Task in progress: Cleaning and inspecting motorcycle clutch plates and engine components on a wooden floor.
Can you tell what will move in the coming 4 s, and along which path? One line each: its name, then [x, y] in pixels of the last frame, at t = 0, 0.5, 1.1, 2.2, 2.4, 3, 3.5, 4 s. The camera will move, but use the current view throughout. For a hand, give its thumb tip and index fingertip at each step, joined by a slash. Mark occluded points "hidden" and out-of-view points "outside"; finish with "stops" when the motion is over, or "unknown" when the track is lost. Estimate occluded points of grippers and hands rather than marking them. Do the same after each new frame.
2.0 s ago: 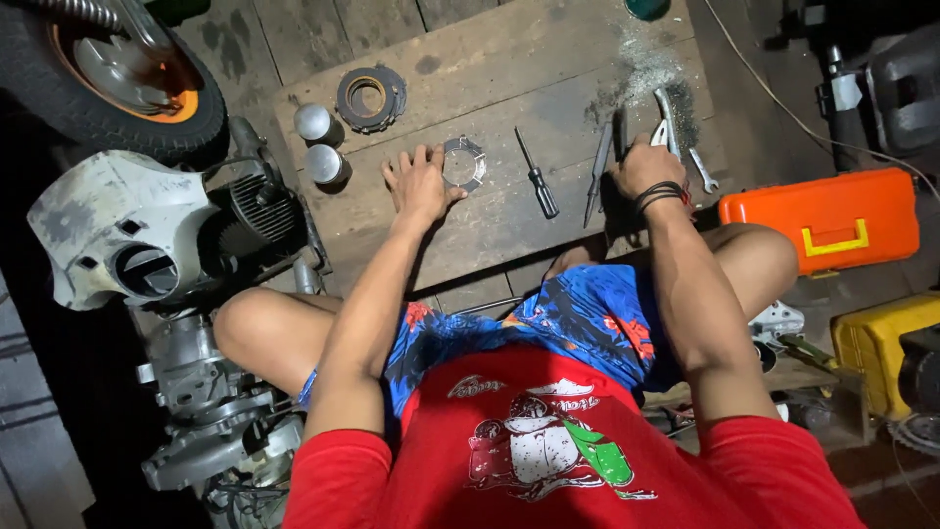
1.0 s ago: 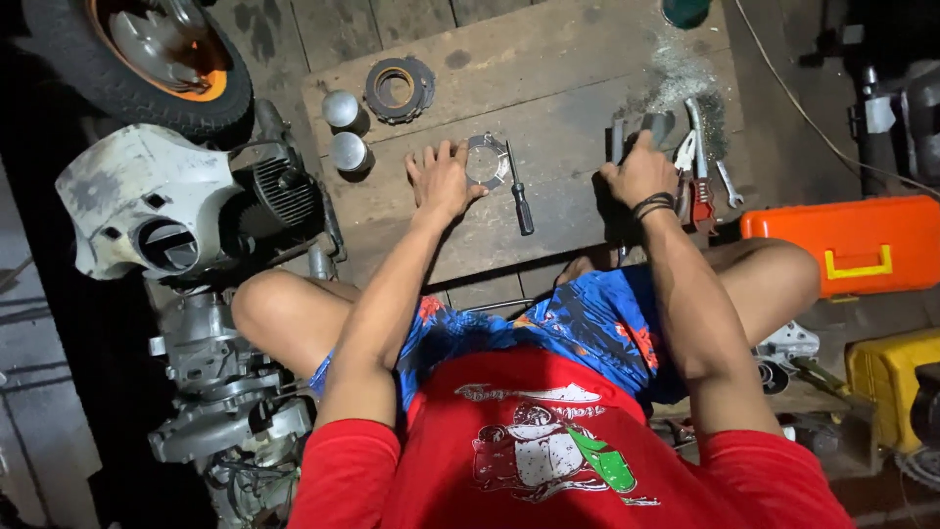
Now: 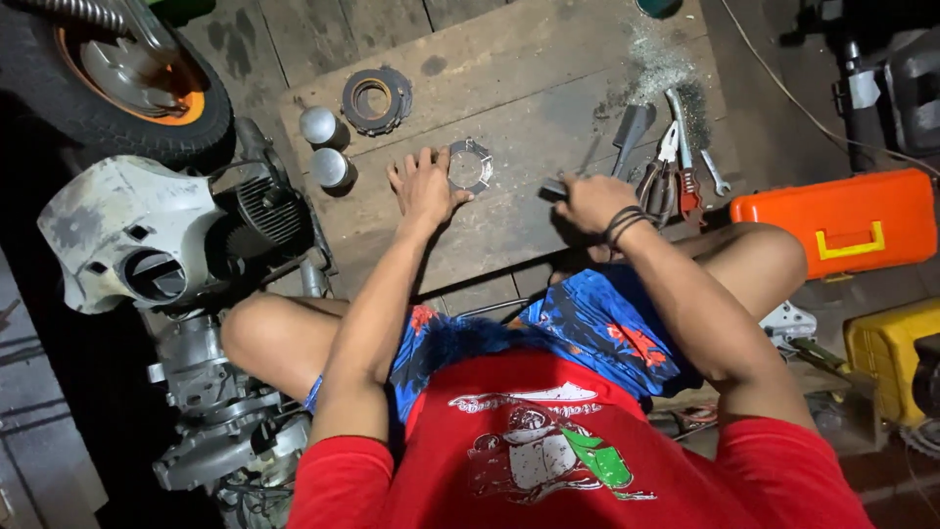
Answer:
flat dark metal scraper blade: [555, 191] [583, 171] [494, 160] [495, 169] [497, 170] [497, 170] [497, 169] [492, 163]
right hand: [558, 208]/[566, 187] [603, 178]/[607, 165] [504, 178]/[508, 158] [513, 185]/[497, 167] [514, 184]/[497, 165] [514, 189]/[498, 166] [513, 186]/[507, 179] [513, 185]/[497, 163]

